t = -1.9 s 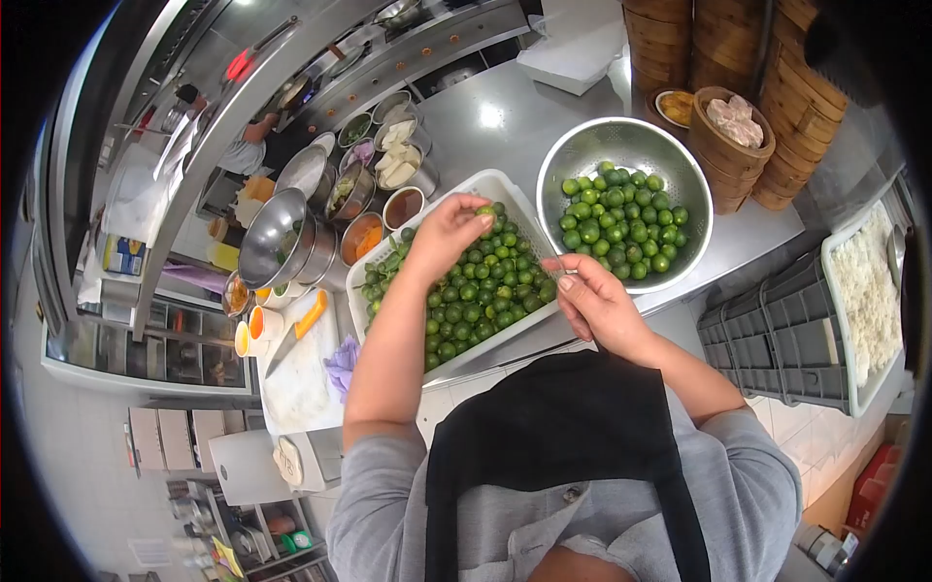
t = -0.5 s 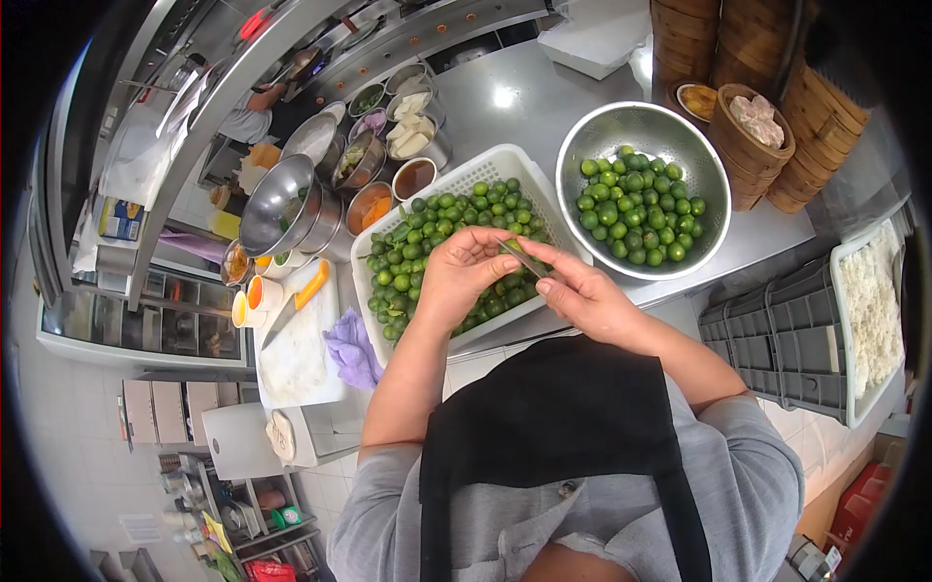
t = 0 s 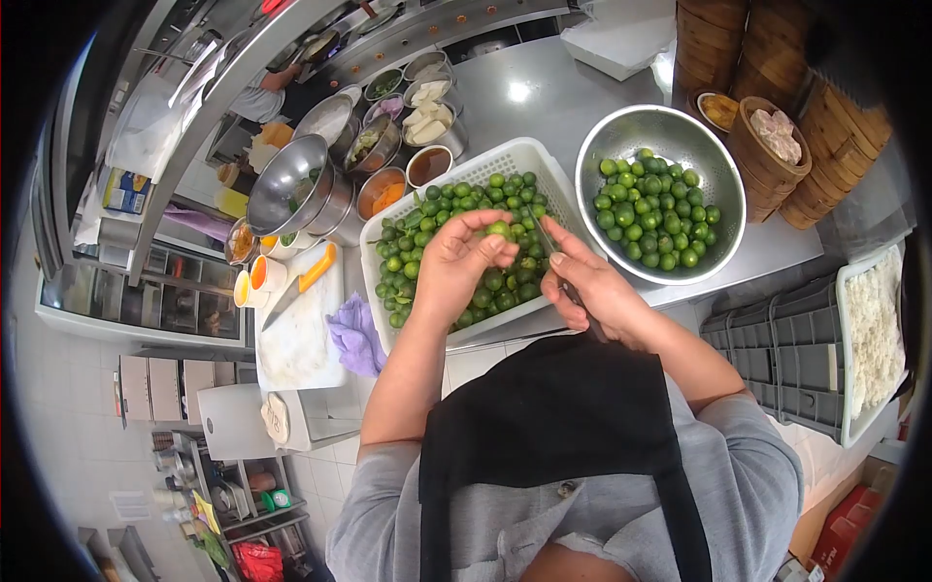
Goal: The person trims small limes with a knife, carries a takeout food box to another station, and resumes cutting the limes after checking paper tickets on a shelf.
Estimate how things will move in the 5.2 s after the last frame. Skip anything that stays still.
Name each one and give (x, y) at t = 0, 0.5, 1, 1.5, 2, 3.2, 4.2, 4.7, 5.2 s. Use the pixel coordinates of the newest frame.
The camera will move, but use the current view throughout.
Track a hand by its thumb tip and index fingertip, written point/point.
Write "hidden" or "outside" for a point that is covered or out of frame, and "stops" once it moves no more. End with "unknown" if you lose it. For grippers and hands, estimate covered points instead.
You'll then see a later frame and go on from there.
small dark-handled knife: (561, 265) (578, 261) (550, 238) (541, 235) (555, 265) (533, 250) (543, 256) (613, 254) (602, 241)
small green lime: (498, 233) (560, 156) hidden hidden hidden hidden hidden hidden hidden
small green lime: hidden hidden (531, 214) (496, 221) (512, 206) (506, 235) (572, 167) hidden hidden
left hand: (500, 235)/(500, 213) (553, 150)/(560, 140) (521, 214)/(526, 195) (487, 219)/(491, 201) (526, 207)/(518, 185) (500, 236)/(495, 217) (542, 146)/(542, 124) (538, 212)/(540, 194) (522, 170)/(531, 164)
right hand: (559, 253)/(544, 228) (577, 244)/(556, 230) (552, 253)/(541, 202) (543, 236)/(521, 210) (551, 257)/(533, 233) (537, 257)/(517, 218) (554, 272)/(566, 261) (588, 222)/(586, 220) (584, 225)/(569, 209)

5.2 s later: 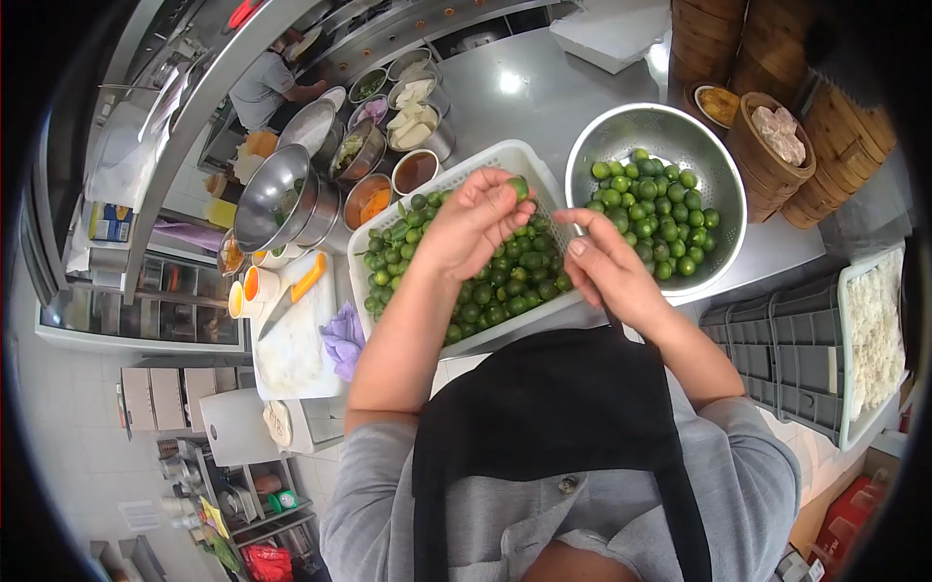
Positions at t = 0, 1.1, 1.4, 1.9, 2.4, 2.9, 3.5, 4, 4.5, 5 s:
small dark-handled knife: (591, 259) (494, 260) (498, 255) (583, 259) (665, 241) (657, 250) (559, 260) (540, 259) stops
small green lime: (517, 189) (477, 236) (471, 238) hidden hidden hidden hidden hidden hidden hidden
small green lime: hidden hidden hidden hidden hidden hidden (526, 235) (504, 241) (511, 239) (489, 250)
left hand: (505, 185)/(515, 176) (472, 243)/(470, 222) (469, 244)/(461, 223) (523, 260)/(515, 242) (571, 167)/(560, 155) (540, 223)/(535, 205) (516, 238)/(525, 214) (514, 248)/(506, 213) (510, 243)/(508, 222) (492, 248)/(485, 235)
right hand: (572, 243)/(556, 224) (497, 266)/(484, 223) (498, 261)/(485, 223) (554, 225)/(537, 192) (662, 219)/(634, 201) (656, 237)/(631, 219) (563, 264)/(538, 220) (542, 270)/(522, 221) (540, 276)/(521, 224) (535, 272)/(514, 231)

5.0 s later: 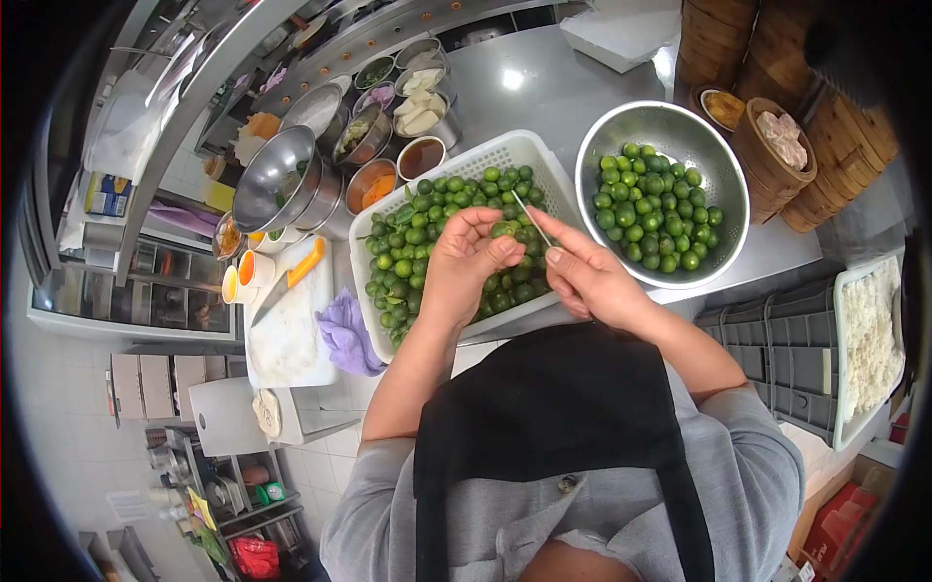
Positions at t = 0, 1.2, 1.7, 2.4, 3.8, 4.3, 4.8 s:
small dark-handled knife: (549, 244) (518, 274) (548, 274) (579, 252) (585, 239) (563, 253) (538, 267)
small green lime: (502, 233) (485, 253) (517, 178) hidden hidden hidden hidden
small green lime: hidden hidden hidden hidden hidden (532, 230) (511, 238)
left hand: (506, 231)/(498, 218) (494, 254)/(497, 243) (521, 189)/(517, 151) (510, 229)/(504, 217) (512, 216)/(508, 191) (532, 233)/(532, 205) (505, 242)/(509, 217)
right hand: (549, 256)/(528, 215) (525, 286)/(499, 242) (547, 277)/(533, 245) (578, 249)/(557, 224) (581, 221)/(560, 204) (565, 257)/(544, 219) (541, 279)/(523, 231)

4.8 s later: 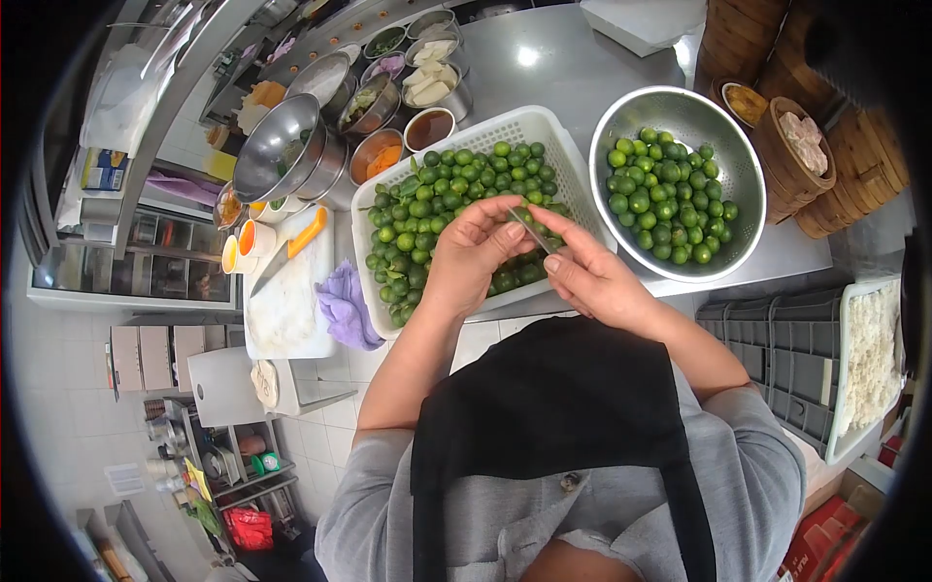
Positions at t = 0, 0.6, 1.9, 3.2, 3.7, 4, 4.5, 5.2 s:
small dark-handled knife: (548, 249) (551, 236) (618, 238) (554, 241) (536, 251) (536, 256) (546, 248) (661, 238)
small green lime: hidden hidden (507, 149) (528, 216) (502, 228) (499, 238) (458, 210) hidden
left hand: (515, 221)/(519, 194) (519, 228)/(514, 204) (505, 161)/(510, 147) (520, 215)/(528, 190) (513, 231)/(515, 204) (503, 234)/(508, 212) (478, 205)/(468, 196) (668, 133)/(674, 93)
right hand: (550, 262)/(534, 210) (551, 242)/(532, 207) (612, 224)/(594, 196) (558, 260)/(538, 204) (542, 264)/(520, 216) (538, 270)/(514, 225) (555, 254)/(550, 208) (664, 251)/(636, 218)

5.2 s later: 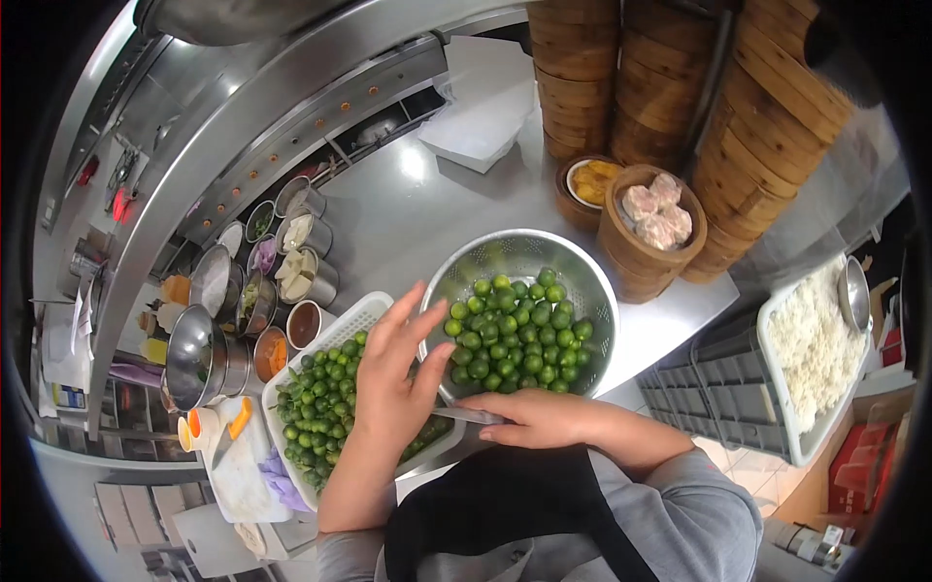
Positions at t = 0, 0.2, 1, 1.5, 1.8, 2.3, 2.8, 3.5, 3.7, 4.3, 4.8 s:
small dark-handled knife: (484, 418) (494, 383) (479, 393) (488, 396) (489, 399) (486, 397) (486, 399) (484, 403) (486, 403) (493, 384) (457, 396)
left hand: (446, 344)/(440, 303) (435, 374)/(432, 362) (456, 397)/(446, 379) (453, 399)/(448, 388) (456, 391)/(448, 389) (455, 391)/(447, 385) (458, 393)/(453, 386) (456, 392)/(451, 387) (452, 388)/(450, 383) (444, 388)/(432, 375) (313, 391)/(291, 380)
right hand: (486, 432)/(459, 404) (495, 402)/(479, 377) (489, 415)/(463, 386) (497, 416)/(469, 388) (503, 417)/(477, 394) (499, 415)/(474, 394) (493, 416)/(471, 398) (493, 420)/(470, 405) (492, 419)/(468, 397) (490, 395)/(460, 377) (446, 397)/(428, 375)

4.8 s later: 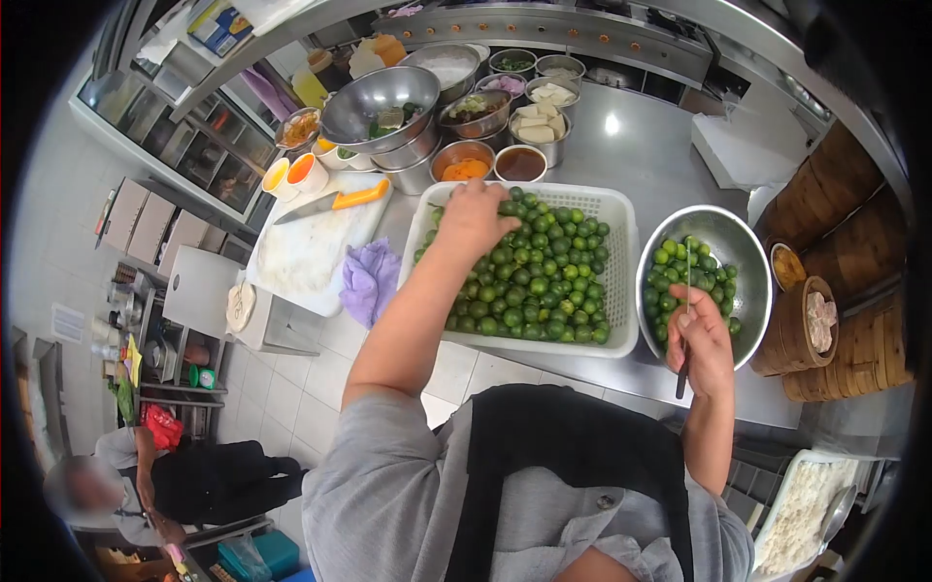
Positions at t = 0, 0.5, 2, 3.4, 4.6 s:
small dark-handled knife: (687, 317) (573, 379) (640, 343) (586, 331) (584, 330)
small green lime: hidden hidden hidden (540, 292) (560, 296)
left hand: (515, 219)/(498, 194) (515, 217)/(509, 200) (574, 248)/(562, 223) (567, 296)/(556, 273) (561, 298)/(566, 272)
right hand: (683, 311)/(673, 285) (553, 345)/(550, 310) (630, 343)/(617, 315) (580, 329)/(573, 280) (583, 343)/(576, 296)

